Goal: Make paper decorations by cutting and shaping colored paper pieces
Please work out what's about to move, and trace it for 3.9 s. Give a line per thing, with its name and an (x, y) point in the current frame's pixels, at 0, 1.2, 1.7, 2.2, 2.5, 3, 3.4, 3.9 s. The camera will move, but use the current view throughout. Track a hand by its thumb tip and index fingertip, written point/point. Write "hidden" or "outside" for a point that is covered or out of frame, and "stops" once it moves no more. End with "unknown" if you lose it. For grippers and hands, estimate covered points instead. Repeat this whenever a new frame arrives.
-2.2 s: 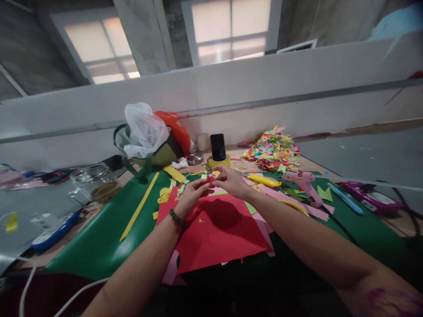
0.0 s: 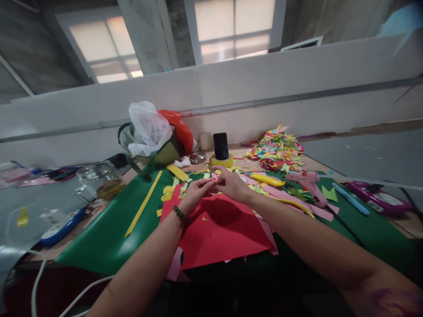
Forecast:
large red paper sheet: (221, 232) (221, 232) (209, 237) (222, 236) stops
small red paper circle: (215, 181) (223, 185) (223, 188) (223, 188) (223, 188) (223, 188) hidden hidden
small red paper scrap: hidden hidden hidden (173, 196) (175, 184) (178, 165) hidden hidden
left hand: (217, 181)/(217, 184) (186, 170)/(180, 168) (189, 197)/(190, 191) (173, 197)/(166, 194) (184, 195)/(176, 196) (193, 175)/(187, 177) (176, 193)/(168, 189) (168, 183)/(166, 183)
right hand: (213, 186)/(209, 169) (223, 182)/(222, 176) (217, 222)/(217, 211) (247, 219)/(235, 220) (239, 215)/(237, 218) (229, 213)/(232, 214) stops

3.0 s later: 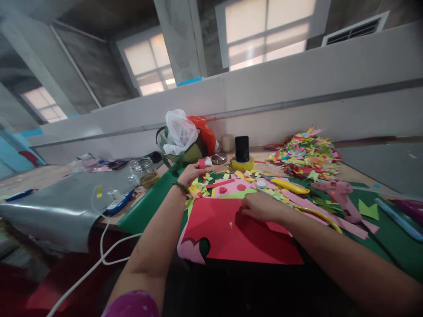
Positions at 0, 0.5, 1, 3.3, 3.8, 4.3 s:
large red paper sheet: (237, 230) (237, 230) (237, 230) (237, 225) (227, 202) (241, 217)
yellow, green and red paper bow: (196, 190) (195, 190) (196, 188) hidden hidden (159, 226)
large pink paper sheet with cutouts: (190, 249) (190, 249) (190, 249) (190, 249) (195, 221) (192, 234)
left hand: (214, 173)/(208, 175) (198, 188)/(191, 183) (192, 178)/(190, 179) unknown
right hand: (244, 211)/(247, 213) (243, 210)/(246, 210) (242, 210)/(246, 211) (257, 276)/(236, 226) (248, 207)/(250, 208) (252, 276)/(235, 228)

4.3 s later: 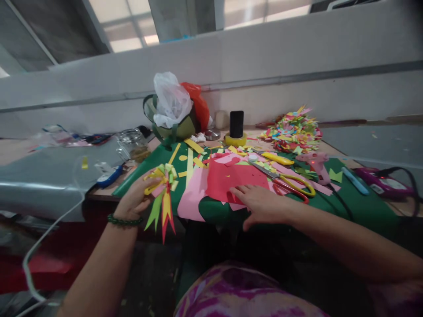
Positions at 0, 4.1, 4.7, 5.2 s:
yellow, green and red paper bow: (163, 189) hidden hidden (192, 169)
small blue paper piece: hidden hidden outside (248, 147)
right hand: (244, 226)/(231, 193) (358, 144)/(356, 145) outside (242, 149)/(253, 157)

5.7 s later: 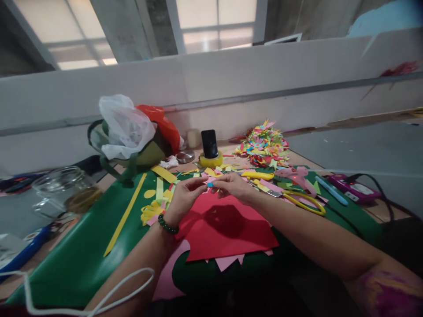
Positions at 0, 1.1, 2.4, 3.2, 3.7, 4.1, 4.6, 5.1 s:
small blue paper piece: (210, 184) (208, 186) (210, 187) (210, 186) (210, 188) (210, 190) (210, 192) (209, 193)
left hand: (211, 186)/(210, 178) (209, 187)/(208, 188) (211, 189)/(213, 186) (210, 190)/(212, 189) (210, 191)/(211, 188) (211, 191)/(212, 190) (211, 191)/(208, 195) (210, 192)/(206, 197)
right hand: (209, 183)/(210, 187) (209, 183)/(211, 188) (211, 188)/(209, 186) (210, 187)/(209, 186) (211, 189)/(211, 184) (210, 193)/(207, 187) stops

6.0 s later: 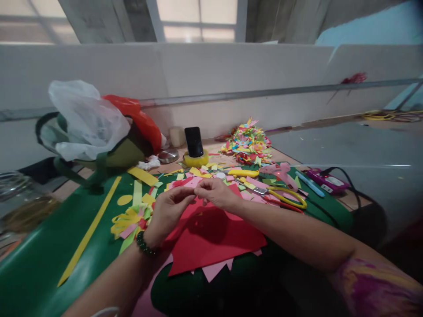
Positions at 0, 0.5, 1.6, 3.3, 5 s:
large red paper sheet: (213, 236) (213, 236) (213, 236) (213, 236) (211, 187)
light green paper sheet: hidden hidden hidden (222, 188) (232, 210)
left hand: (199, 196)/(198, 192) (197, 194)/(197, 188) (196, 190)/(197, 194) outside (199, 239)/(212, 211)
right hand: (194, 190)/(198, 196) (189, 189)/(197, 196) (192, 193)/(199, 198) (259, 246)/(249, 242) (212, 247)/(203, 250)

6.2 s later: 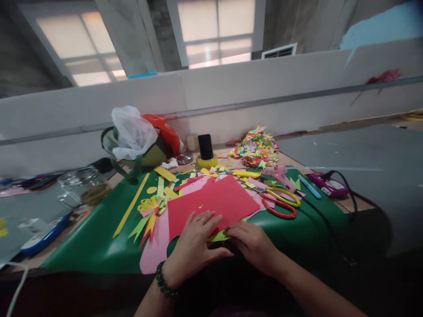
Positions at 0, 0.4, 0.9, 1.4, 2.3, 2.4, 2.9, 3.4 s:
light green paper sheet: (220, 236) (212, 243) (213, 239) (210, 239) (203, 239) (203, 244) (209, 238) (199, 239)
left hand: (229, 251)/(221, 216) (215, 248)/(215, 223) (192, 242)/(210, 237) (188, 240)/(201, 239) (190, 247)/(203, 243) (189, 246)/(203, 236) (182, 246)/(202, 238) (170, 240)/(194, 228)
right hand: (229, 235)/(224, 239) (222, 236)/(218, 221) (240, 221)/(231, 219) (247, 212)/(236, 208) (211, 239)/(205, 241) (210, 239)/(205, 242) (226, 221)/(224, 212) (232, 209)/(221, 207)

